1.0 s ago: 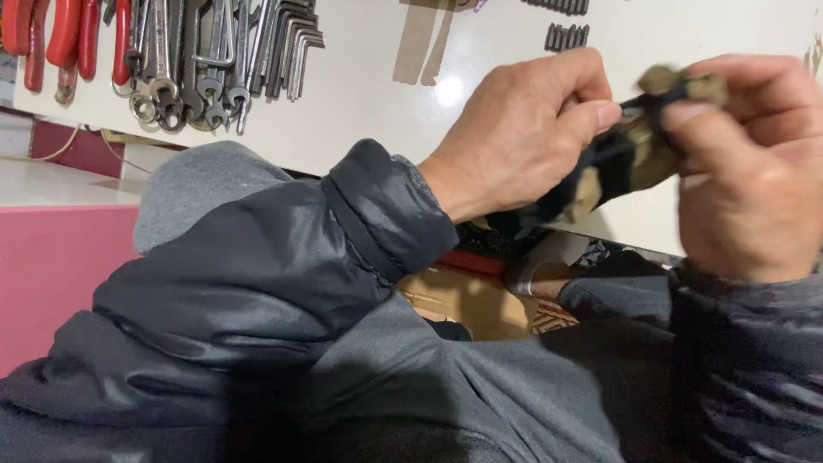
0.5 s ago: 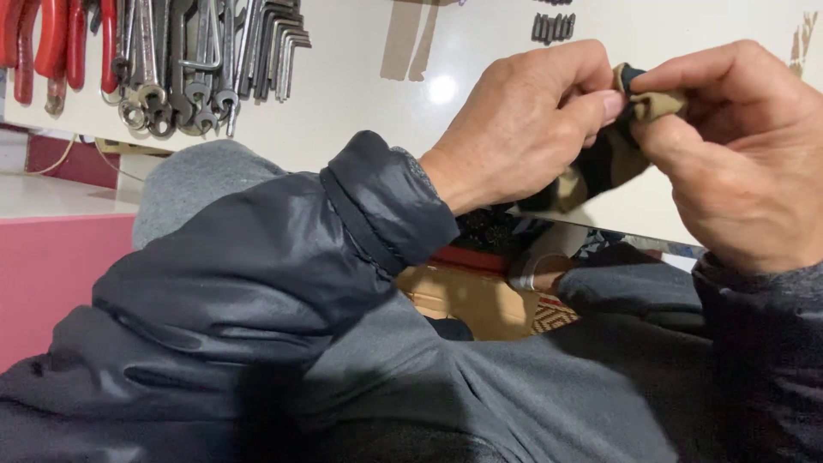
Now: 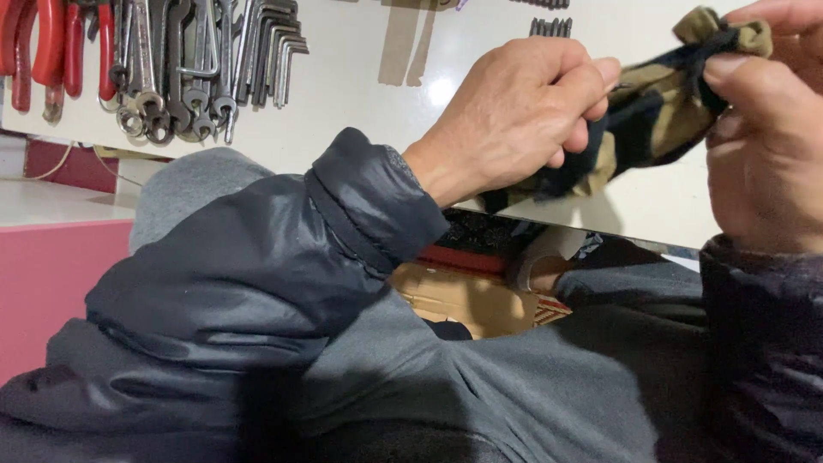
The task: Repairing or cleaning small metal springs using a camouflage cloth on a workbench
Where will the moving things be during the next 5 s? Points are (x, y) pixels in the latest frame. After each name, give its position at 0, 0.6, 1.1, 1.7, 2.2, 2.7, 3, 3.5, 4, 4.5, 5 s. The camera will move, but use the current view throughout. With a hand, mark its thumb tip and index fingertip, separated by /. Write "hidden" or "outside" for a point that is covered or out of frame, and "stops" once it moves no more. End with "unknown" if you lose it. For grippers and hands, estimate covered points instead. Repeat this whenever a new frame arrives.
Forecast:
camouflage cloth: (649, 116) (635, 116) (605, 148) (592, 154) (588, 156) (526, 156) (574, 114) stops
small dark screwdriver bit: (626, 72) (604, 74) hidden hidden hidden hidden (588, 48) (623, 20) (571, 34) (575, 27) (582, 22)
left hand: (610, 65)/(597, 119) (585, 83)/(565, 110) (605, 92)/(574, 113) (604, 99)/(581, 116) (598, 93)/(577, 126) (559, 16)/(569, 53) (577, 47)/(569, 93) (580, 59)/(568, 68) (574, 14)/(568, 48) (574, 41)/(562, 36) (534, 10)/(550, 14)
right hand: (719, 70)/(747, 21) (707, 72)/(727, 38) (646, 91)/(661, 59) (631, 105)/(645, 67) (618, 107)/(633, 74) (556, 107)/(540, 80) (586, 70)/(564, 51) (603, 38)/(608, 47) (573, 46)/(580, 53) (571, 39)/(579, 49) (637, 16)/(629, 31)

